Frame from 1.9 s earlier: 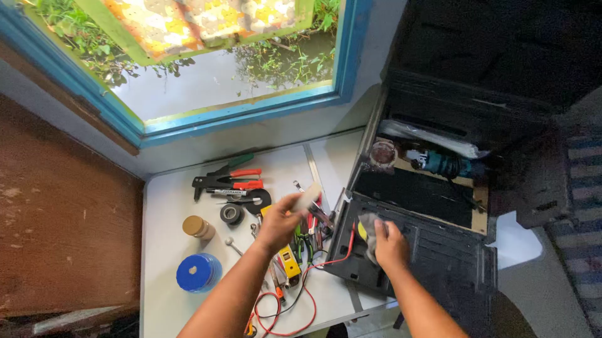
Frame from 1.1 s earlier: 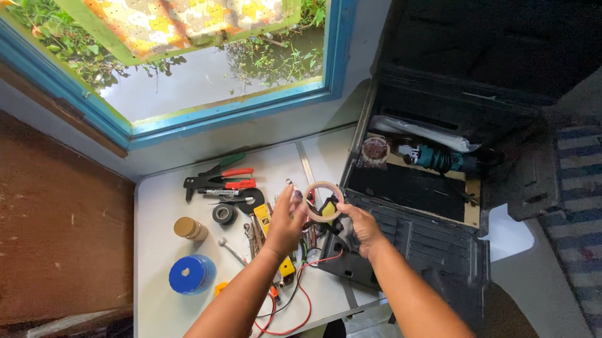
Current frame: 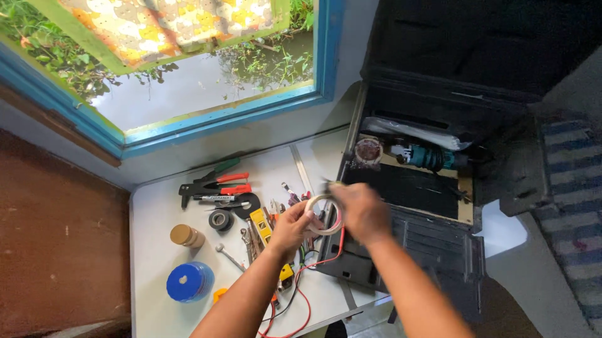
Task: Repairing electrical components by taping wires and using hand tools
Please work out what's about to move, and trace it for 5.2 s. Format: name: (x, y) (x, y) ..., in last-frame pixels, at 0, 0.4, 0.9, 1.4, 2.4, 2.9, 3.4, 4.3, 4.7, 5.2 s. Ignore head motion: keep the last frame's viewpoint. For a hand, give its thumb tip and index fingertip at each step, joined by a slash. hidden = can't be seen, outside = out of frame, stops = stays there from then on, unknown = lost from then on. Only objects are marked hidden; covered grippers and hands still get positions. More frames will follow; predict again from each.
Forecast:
beige masking tape roll: (324, 215) (309, 207) (319, 212) (302, 192) (313, 203) (312, 198) (317, 202) (316, 209) (316, 201) (321, 207)
gray and yellow cloth glove: (335, 191) (355, 192) (323, 190) (360, 206) (338, 192) (332, 209) (326, 208) (368, 212) (351, 217) (345, 190)
left hand: (316, 214)/(318, 205) (296, 205)/(298, 195) (313, 209)/(314, 197) (288, 192)/(288, 182) (298, 204)/(300, 193) (296, 200)/(297, 190) (304, 203)/(303, 195) (300, 203)/(303, 200) (300, 197)/(304, 193) (319, 206)/(322, 197)
right hand: (344, 199)/(331, 190) (358, 198)/(359, 187) (328, 202)/(313, 196) (363, 215)/(357, 196) (343, 199)/(337, 178) (319, 233)/(301, 220) (333, 230)/(315, 217) (375, 225)/(363, 210) (361, 235)/(345, 220) (338, 215)/(327, 194)

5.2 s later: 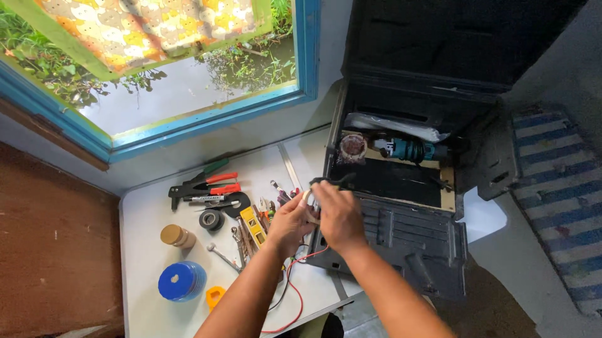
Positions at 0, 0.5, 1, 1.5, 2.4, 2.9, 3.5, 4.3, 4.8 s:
beige masking tape roll: (309, 201) (306, 200) (319, 201) (340, 195) (361, 169) (360, 148) (358, 136) stops
gray and yellow cloth glove: (331, 184) (357, 211) (356, 233) stops
left hand: (306, 200)/(309, 192) (288, 199)/(293, 194) (303, 200)/(305, 195) (328, 200)/(322, 190) (358, 182)/(344, 171) (365, 167)/(348, 152) (354, 147)/(341, 142) (353, 186)/(345, 189) (317, 192)/(306, 184)
right hand: (324, 207)/(313, 187) (360, 217)/(359, 202) (336, 211)/(338, 199) (354, 206)/(358, 199) (370, 182)/(375, 178) (365, 161)/(367, 153) (360, 146)/(358, 132) (361, 184)/(365, 176) (335, 191)/(338, 180)

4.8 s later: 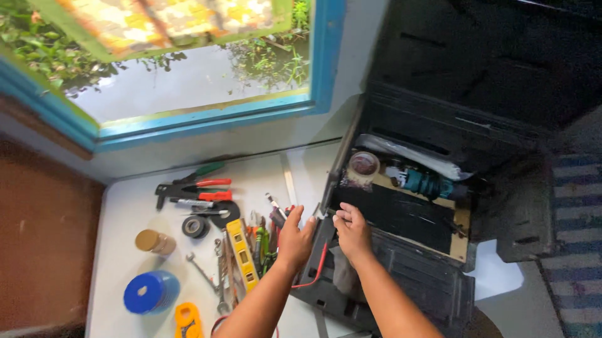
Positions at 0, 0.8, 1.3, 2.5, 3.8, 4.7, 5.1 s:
wide flat black tape roll: (225, 213) (225, 213) (227, 215) (232, 213) (254, 208) (274, 217) (284, 223)
left hand: (313, 219)/(303, 206) (228, 229)/(220, 224) (229, 226)/(217, 226) (226, 226)/(222, 223) (237, 199)/(240, 198) (265, 215)/(268, 212) (273, 222)/(274, 216)
right hand: (334, 218)/(340, 206) (258, 217)/(261, 206) (243, 217)/(247, 209) (231, 212)/(244, 206) (262, 196)/(260, 184) (261, 245)/(272, 211) (279, 231)/(296, 195)

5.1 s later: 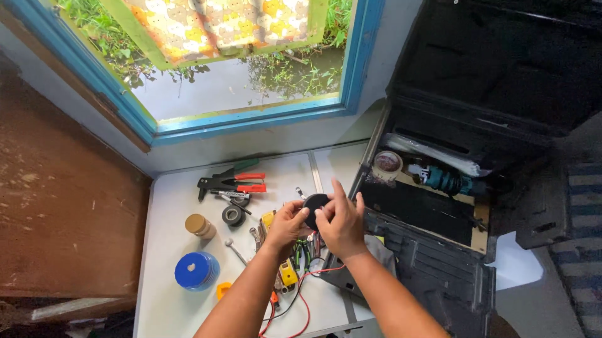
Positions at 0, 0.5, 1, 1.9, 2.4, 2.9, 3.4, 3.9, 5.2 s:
wide flat black tape roll: (317, 210) (319, 210) (303, 197) (322, 197) (306, 197) (293, 196) (297, 190) (304, 196) (330, 199)
left hand: (307, 209)/(307, 204) (305, 208)/(306, 206) (292, 200)/(292, 197) (292, 195)/(284, 172) (300, 195)/(302, 187) (285, 191)/(286, 189) (290, 185)/(289, 182) (296, 189)/(299, 189) (315, 206)/(305, 184)
right hand: (317, 213)/(334, 180) (317, 215)/(341, 176) (347, 199)/(363, 181) (332, 196)/(335, 184) (340, 186)/(342, 179) (330, 207)/(342, 180) (325, 202)/(331, 192) (340, 193)/(343, 183) (345, 197)/(345, 188)

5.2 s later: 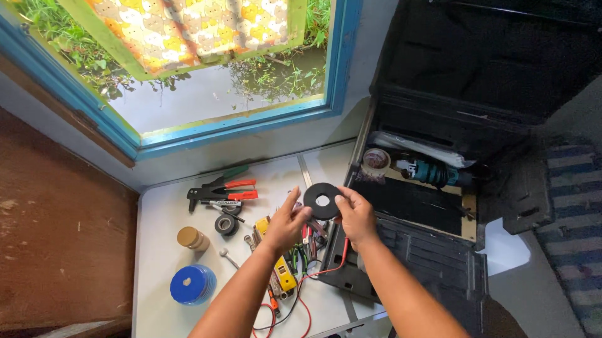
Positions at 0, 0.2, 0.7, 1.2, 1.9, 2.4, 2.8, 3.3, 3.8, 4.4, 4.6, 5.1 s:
wide flat black tape roll: (323, 201) (321, 202) (344, 204) (378, 197) (383, 174) (376, 158) (378, 157) (377, 156) (377, 156) (377, 156) (377, 156) hidden
left hand: (309, 209)/(297, 187) (323, 222)/(302, 189) (344, 219)/(326, 194) (379, 215)/(361, 195) (389, 181)/(372, 165) (377, 167)/(363, 160) (378, 163)/(364, 156) (381, 178)/(372, 170) (371, 193)/(360, 183) (339, 205)/(329, 196) (317, 208)/(306, 199) (274, 216)/(265, 209)
right hand: (338, 198)/(337, 189) (336, 201)/(337, 191) (357, 205)/(360, 194) (385, 210)/(393, 196) (389, 187)/(395, 179) (384, 177)/(392, 160) (383, 182)/(394, 163) (385, 188)/(394, 179) (386, 199)/(397, 186) (360, 207)/(369, 190) (340, 207)/(348, 189) (301, 213)/(305, 194)

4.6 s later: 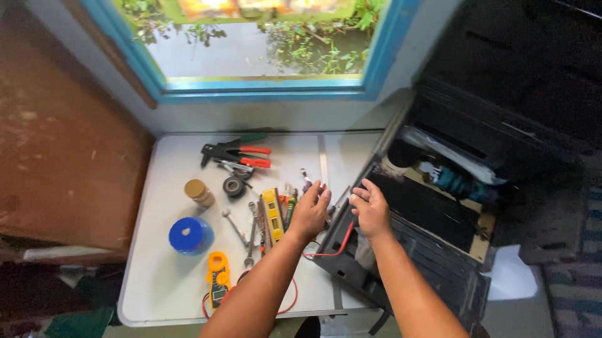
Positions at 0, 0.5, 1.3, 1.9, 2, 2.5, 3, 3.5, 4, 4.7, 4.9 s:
left hand: (329, 192)/(320, 182) (284, 190)/(276, 182) (239, 187)/(232, 183) (229, 182)/(222, 174) (220, 183)/(215, 175) (229, 193)/(225, 186) (254, 203)/(247, 196) (251, 223)/(242, 215) (257, 226)/(249, 218) (212, 162)/(206, 157) (212, 165)/(206, 162)
right hand: (353, 197)/(364, 181) (311, 193)/(320, 176) (265, 183)/(271, 167) (267, 180)/(269, 169) (271, 181)/(272, 177) (297, 186)/(298, 183) (325, 198)/(327, 193) (318, 210)/(319, 204) (312, 217)/(314, 210) (280, 177)/(283, 172) (276, 174)/(280, 168)

